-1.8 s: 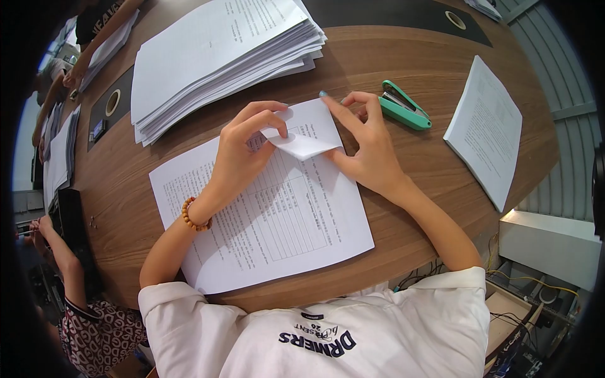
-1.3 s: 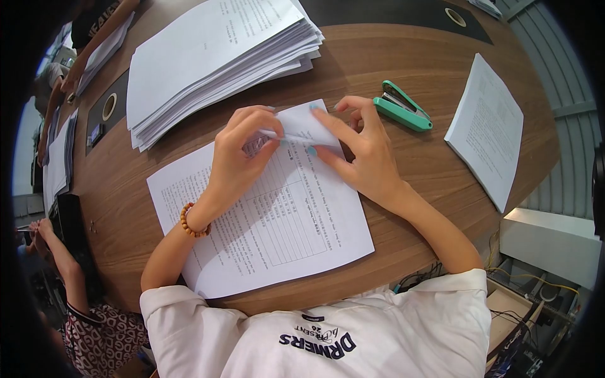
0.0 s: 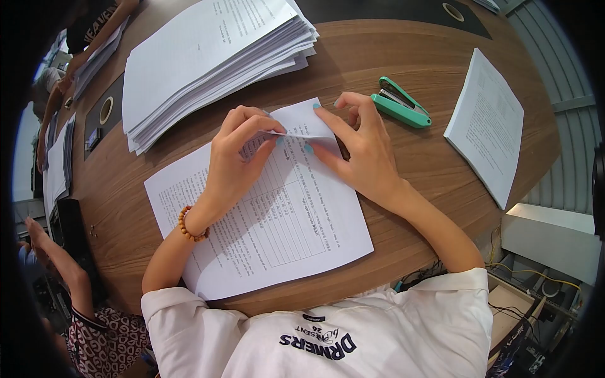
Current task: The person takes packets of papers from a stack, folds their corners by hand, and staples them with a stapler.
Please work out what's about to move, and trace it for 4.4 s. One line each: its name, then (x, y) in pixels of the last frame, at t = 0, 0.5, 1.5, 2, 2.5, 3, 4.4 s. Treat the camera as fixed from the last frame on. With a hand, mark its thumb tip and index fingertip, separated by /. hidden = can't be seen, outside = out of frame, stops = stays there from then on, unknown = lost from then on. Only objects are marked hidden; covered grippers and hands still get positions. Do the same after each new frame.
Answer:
left hand: (267, 145)/(274, 134) (268, 144)/(270, 124) (273, 145)/(283, 118) (268, 143)/(281, 104) (266, 145)/(270, 140) (267, 144)/(267, 132) (270, 146)/(280, 135)

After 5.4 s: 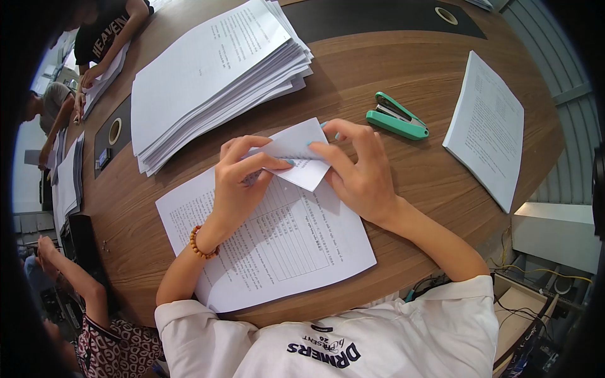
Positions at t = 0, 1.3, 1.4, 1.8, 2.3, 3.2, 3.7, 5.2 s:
green stapler: (397, 118) (397, 118) (397, 118) (397, 118) (397, 118) (329, 127) (330, 124) (412, 129)
packet of printed papers: (269, 225) (270, 225) (270, 226) (270, 225) (270, 225) (268, 225) (269, 226) (202, 64)
left hand: (269, 171)/(282, 166) (280, 141)/(299, 115) (281, 142)/(300, 116) (279, 140)/(299, 117) (283, 142)/(299, 117) (290, 139)/(298, 128) (287, 140)/(300, 125) (194, 97)/(197, 74)
right hand: (323, 166)/(315, 143) (322, 147)/(321, 119) (322, 147)/(320, 118) (323, 147)/(320, 119) (359, 116)/(373, 82) (326, 149)/(347, 124) (324, 139)/(344, 120) (394, 140)/(405, 115)

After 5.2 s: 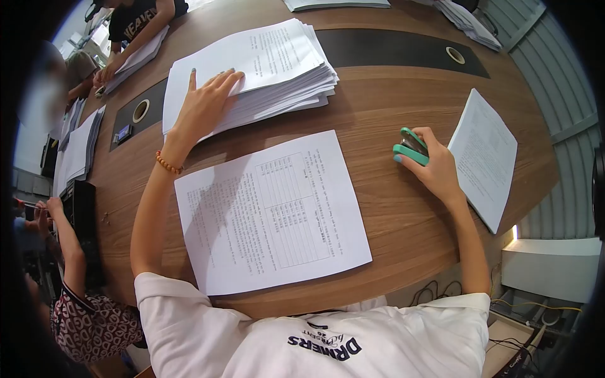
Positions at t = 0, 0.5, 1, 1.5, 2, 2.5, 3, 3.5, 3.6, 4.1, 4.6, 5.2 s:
left hand: (232, 94)/(238, 75) (300, 156)/(301, 128) (307, 157)/(309, 134) (306, 159)/(308, 135) (306, 160)/(310, 132) (305, 162)/(311, 134) (305, 160)/(311, 134) (299, 163)/(297, 153) (298, 166)/(297, 156) (300, 167)/(299, 158) (298, 169)/(298, 158) (298, 171)/(307, 161)
right hand: (397, 155)/(408, 137) (360, 150)/(370, 129) (344, 153)/(340, 139) (341, 154)/(340, 139) (341, 153)/(340, 137) (339, 158)/(339, 137) (332, 176)/(333, 144) (333, 175)/(337, 135) (333, 177)/(336, 139) stops

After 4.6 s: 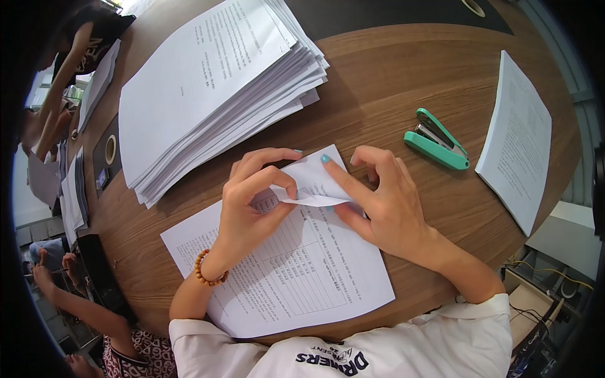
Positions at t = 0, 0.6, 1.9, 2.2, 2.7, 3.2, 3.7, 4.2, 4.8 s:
packet of printed papers: (281, 255) (281, 255) (286, 257) (285, 258) (285, 256) (285, 256) (285, 258) (283, 256) (288, 271)
left hand: (293, 204)/(288, 196) (293, 207)/(301, 197) (296, 205)/(306, 194) (293, 205)/(303, 192) (297, 206)/(305, 197) (292, 202)/(296, 189) (293, 204)/(295, 195) (292, 205)/(295, 195) (292, 182)/(312, 153)
right hand: (340, 207)/(332, 163) (340, 208)/(336, 161) (339, 204)/(334, 172) (339, 205)/(327, 179) (338, 205)/(336, 163) (339, 202)/(339, 157) (338, 202)/(331, 163) (345, 214)/(340, 204) (343, 195)/(344, 155)

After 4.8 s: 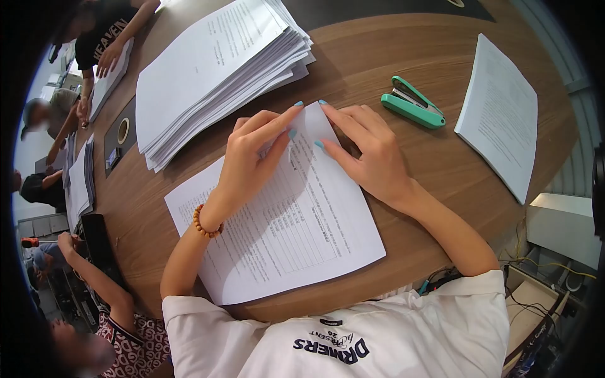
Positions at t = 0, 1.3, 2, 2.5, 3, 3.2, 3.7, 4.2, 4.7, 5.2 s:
green stapler: (413, 105) (410, 94) (348, 106) (352, 109) (342, 109) (341, 112) (427, 77) (473, 112) (440, 125) (407, 111)
packet of printed papers: (278, 215) (279, 213) (278, 212) (276, 213) (275, 213) (276, 214) (268, 207) (190, 63) (199, 59) (209, 63)
left hand: (283, 136)/(299, 108) (284, 135)/(296, 107) (290, 132)/(297, 115) (291, 133)/(297, 114) (291, 133)/(297, 115) (291, 132)/(300, 117) (220, 210)/(237, 170) (97, 44)/(97, 29) (200, 84)/(203, 67) (275, 141)/(271, 113)
right hand: (327, 144)/(325, 107) (397, 112)/(411, 90) (335, 129)/(355, 106) (341, 132)/(352, 107) (329, 126)/(346, 108) (321, 130)/(347, 114) (413, 73)/(406, 79) (478, 101)/(454, 104) (423, 139)/(427, 117) (396, 112)/(407, 86)

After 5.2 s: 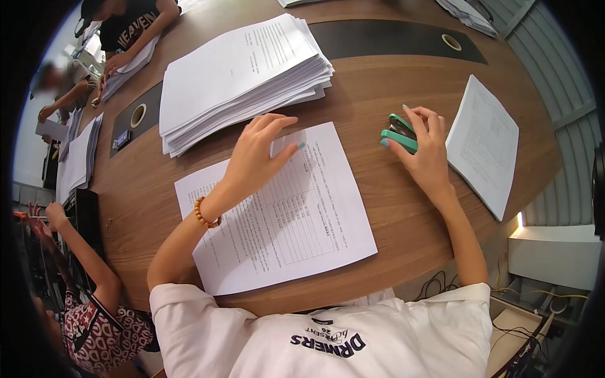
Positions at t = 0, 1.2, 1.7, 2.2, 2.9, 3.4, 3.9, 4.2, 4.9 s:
left hand: (293, 145)/(293, 121) (293, 162)/(298, 155) (290, 166)/(300, 157) (290, 170)/(302, 160) (295, 163)/(303, 156) (295, 160)/(303, 151) (295, 159)/(306, 128) (293, 158)/(307, 130) (294, 156)/(310, 124)
right hand: (393, 134)/(404, 114) (333, 169)/(334, 133) (334, 166)/(333, 129) (335, 165)/(334, 131) (336, 166)/(331, 134) (337, 167)/(331, 137) (340, 154)/(339, 126) stops

